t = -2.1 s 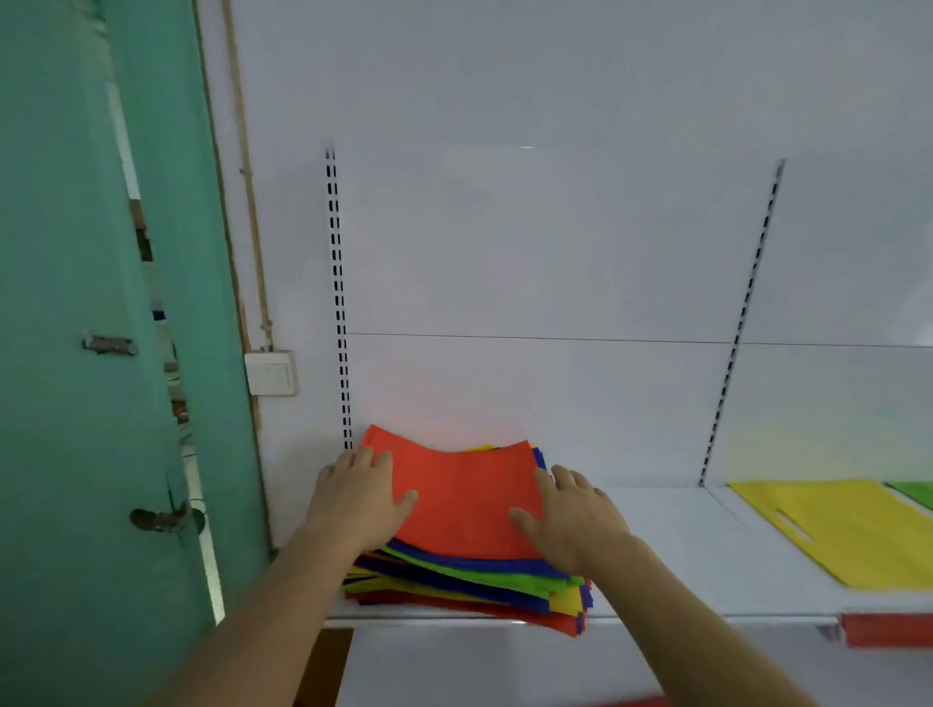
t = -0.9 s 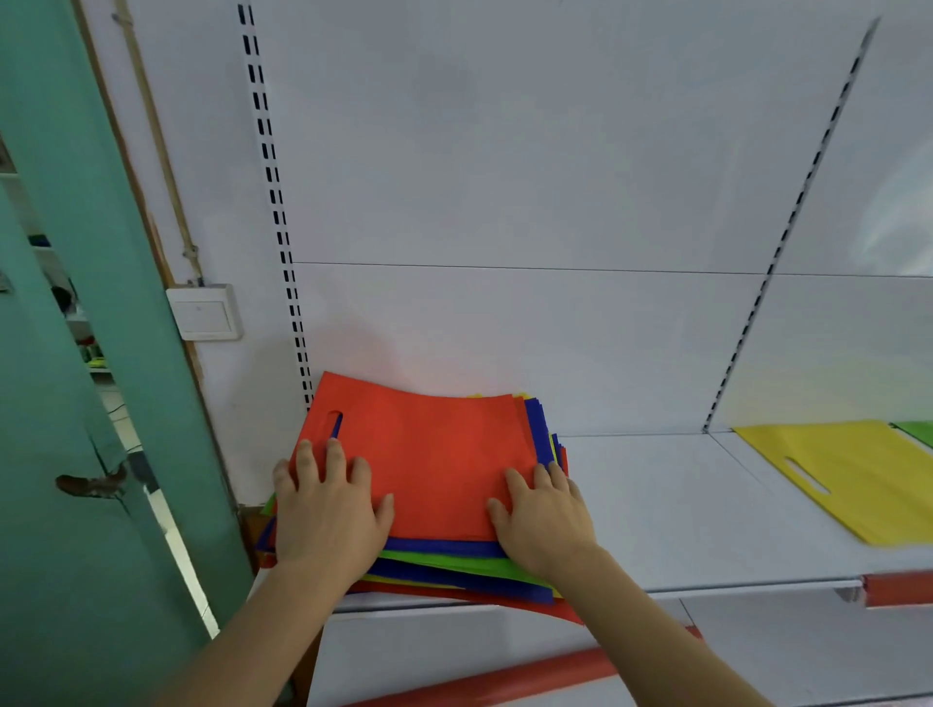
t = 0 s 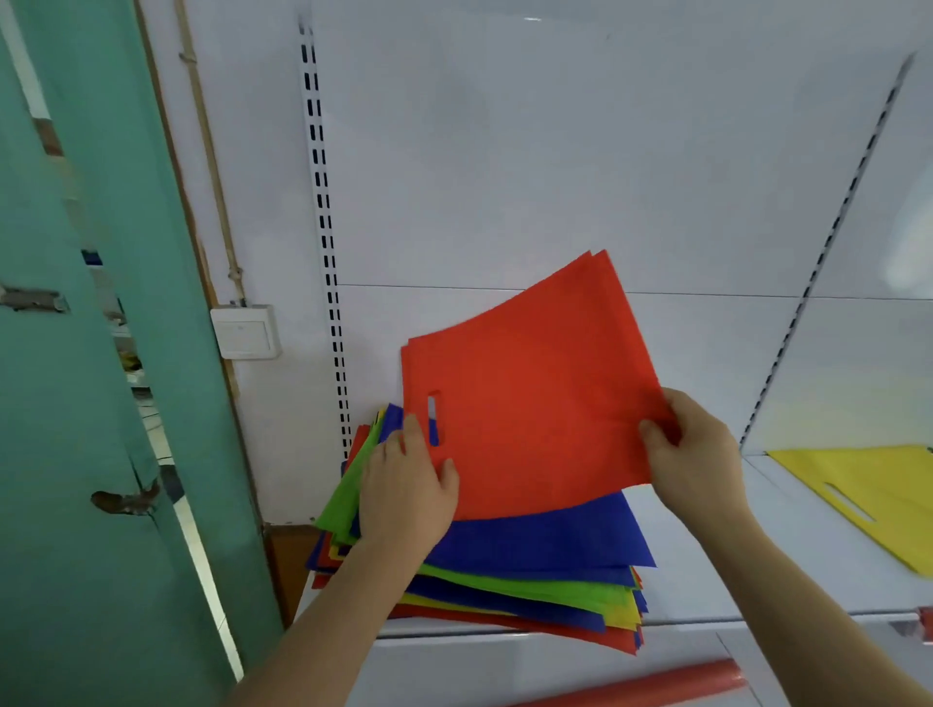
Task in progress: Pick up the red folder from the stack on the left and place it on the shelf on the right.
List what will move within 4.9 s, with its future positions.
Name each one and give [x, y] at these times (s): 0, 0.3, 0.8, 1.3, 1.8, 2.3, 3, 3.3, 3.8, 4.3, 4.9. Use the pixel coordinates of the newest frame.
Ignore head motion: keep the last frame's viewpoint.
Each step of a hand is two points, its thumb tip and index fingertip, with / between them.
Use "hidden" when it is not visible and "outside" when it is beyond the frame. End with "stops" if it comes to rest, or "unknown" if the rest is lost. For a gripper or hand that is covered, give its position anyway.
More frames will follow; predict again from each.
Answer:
red fabric bags (folder): [532, 401] [636, 385] outside outside outside outside outside outside outside outside outside
left hand: [453, 456]/[411, 415] [499, 400]/[504, 404] [777, 439]/[779, 405] outside outside outside outside outside outside outside outside
right hand: [651, 432]/[639, 401] [759, 454]/[762, 416] outside outside outside outside outside outside outside outside outside

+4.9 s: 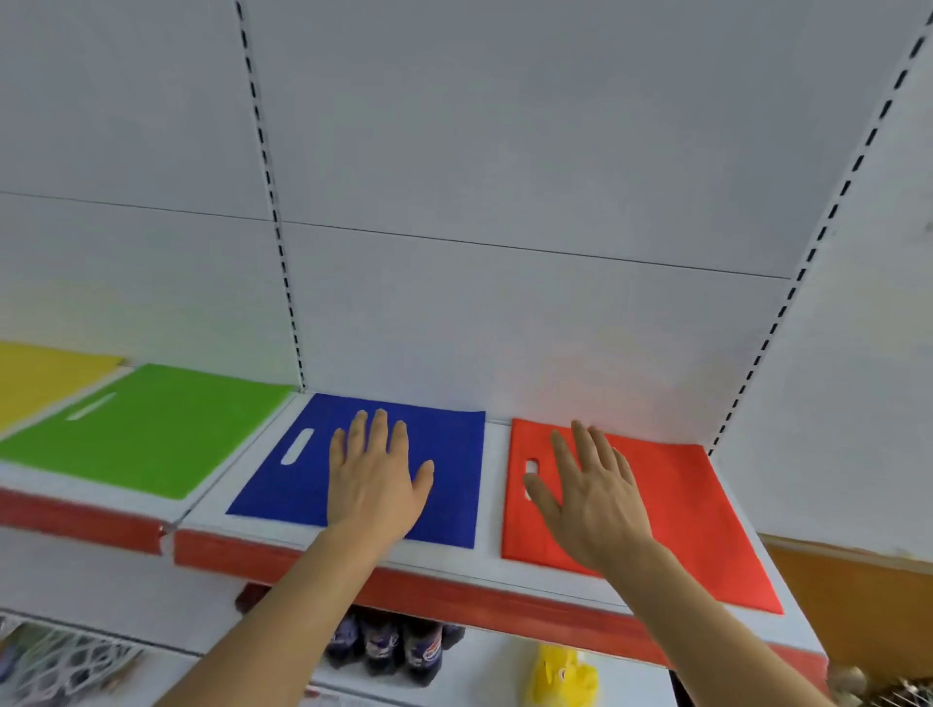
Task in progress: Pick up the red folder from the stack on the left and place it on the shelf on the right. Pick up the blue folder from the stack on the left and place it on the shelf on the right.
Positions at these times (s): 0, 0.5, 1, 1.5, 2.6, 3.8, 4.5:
left hand: [428, 461]/[395, 420] [121, 477]/[88, 425] outside outside outside outside outside
right hand: [533, 472]/[559, 431] [189, 475]/[247, 415] outside outside outside outside outside

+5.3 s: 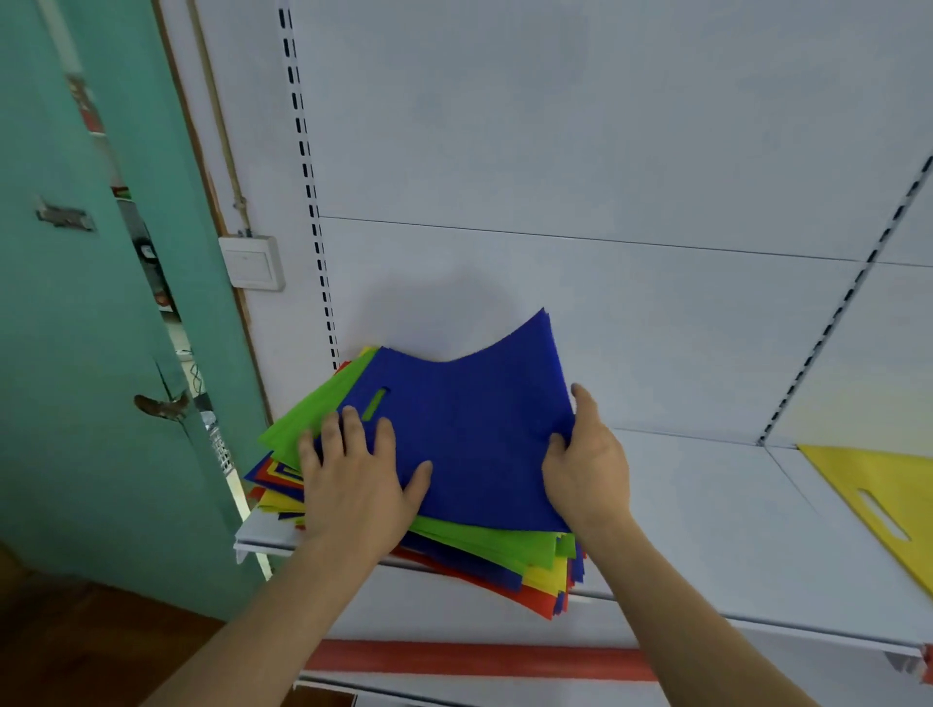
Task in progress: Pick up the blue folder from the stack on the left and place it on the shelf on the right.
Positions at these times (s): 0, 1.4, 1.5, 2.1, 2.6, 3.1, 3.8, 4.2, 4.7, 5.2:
blue fabric bags (folder): [459, 434] outside outside outside outside outside outside outside stops
left hand: [423, 463]/[376, 422] [881, 470]/[909, 463] outside outside outside outside outside outside outside outside
right hand: [566, 441]/[573, 392] outside outside unknown

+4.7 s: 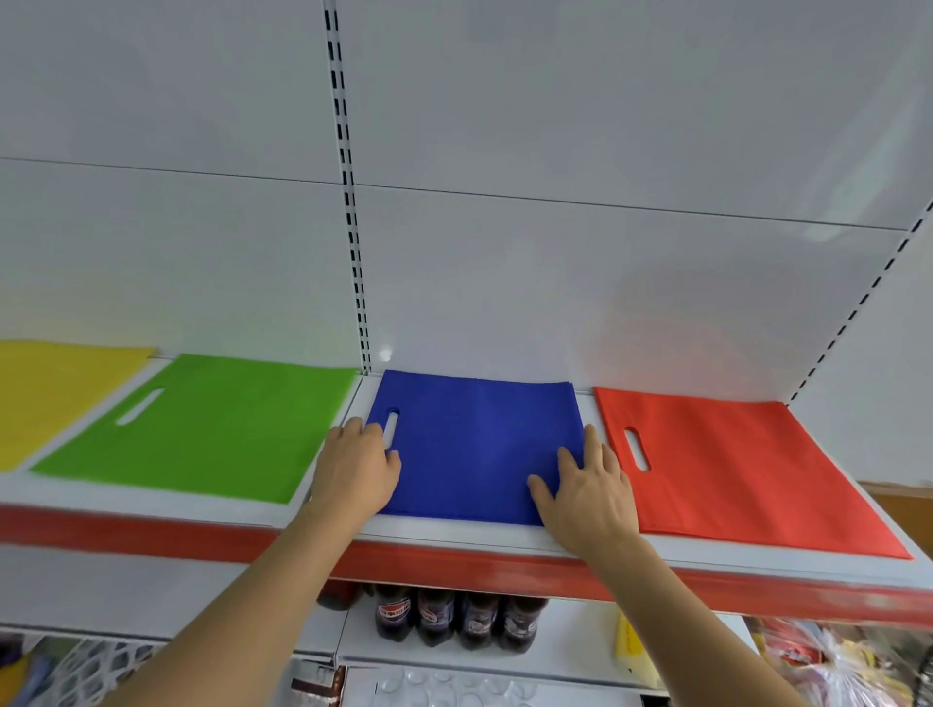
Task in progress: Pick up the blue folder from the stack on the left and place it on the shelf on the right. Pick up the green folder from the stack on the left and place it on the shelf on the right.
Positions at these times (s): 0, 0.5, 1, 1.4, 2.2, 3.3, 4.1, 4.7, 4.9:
left hand: [391, 449]/[378, 447] [300, 446]/[272, 400] outside outside outside outside outside outside outside
right hand: [531, 476]/[560, 452] [406, 463]/[454, 412] outside/[80, 434] outside outside outside outside outside outside

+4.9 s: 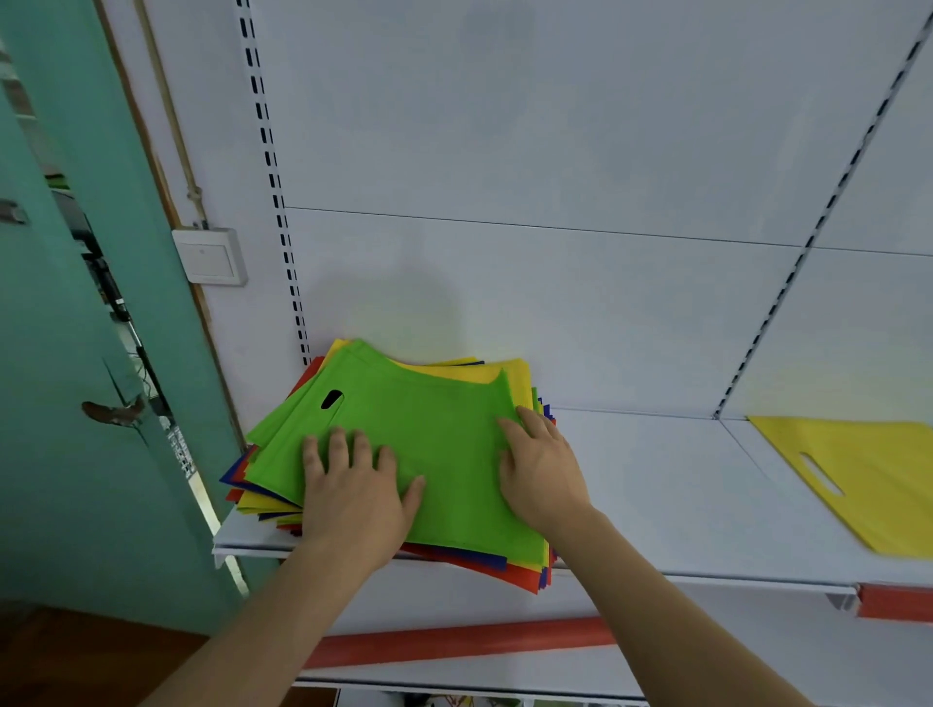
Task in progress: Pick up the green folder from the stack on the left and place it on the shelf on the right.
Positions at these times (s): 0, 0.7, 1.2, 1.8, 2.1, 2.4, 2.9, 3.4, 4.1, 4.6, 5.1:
green fabric bags (folder): [420, 452] [496, 384] [529, 357] [656, 406] [875, 485] outside outside outside outside outside outside
left hand: [423, 477]/[385, 446] [402, 405]/[359, 362] [408, 356]/[414, 366] [512, 386]/[496, 339] [706, 433]/[704, 382] outside outside outside outside outside outside
right hand: [510, 454]/[503, 419] [581, 394]/[585, 399] [606, 411]/[611, 387] [799, 504]/[786, 464] outside outside outside outside outside outside outside

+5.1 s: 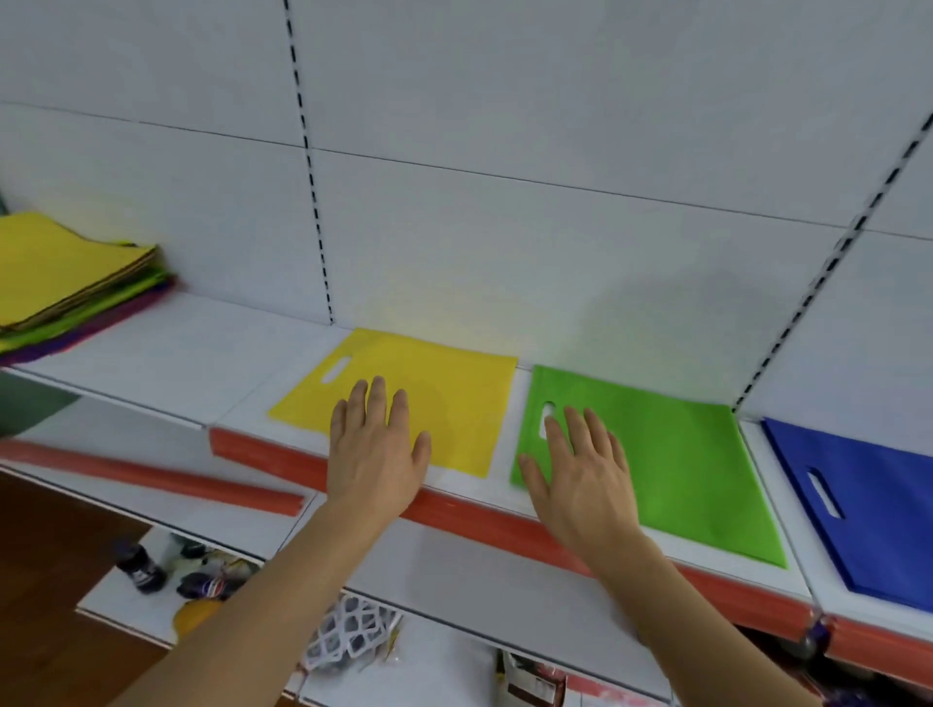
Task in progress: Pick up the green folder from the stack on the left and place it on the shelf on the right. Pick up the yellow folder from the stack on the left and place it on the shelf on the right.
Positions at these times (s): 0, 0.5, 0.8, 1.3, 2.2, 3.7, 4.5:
yellow fabric bags (folder): [51, 262] [51, 262] [51, 262] [51, 262] [55, 283] [70, 280] [60, 212]
left hand: [423, 436]/[395, 395] [132, 425]/[108, 379] outside outside outside outside outside
right hand: [526, 457]/[554, 427] [232, 436]/[284, 397] [90, 389]/[151, 353] [0, 314]/[56, 287] [68, 299]/[115, 305] [133, 308]/[127, 301] [52, 229]/[56, 213]

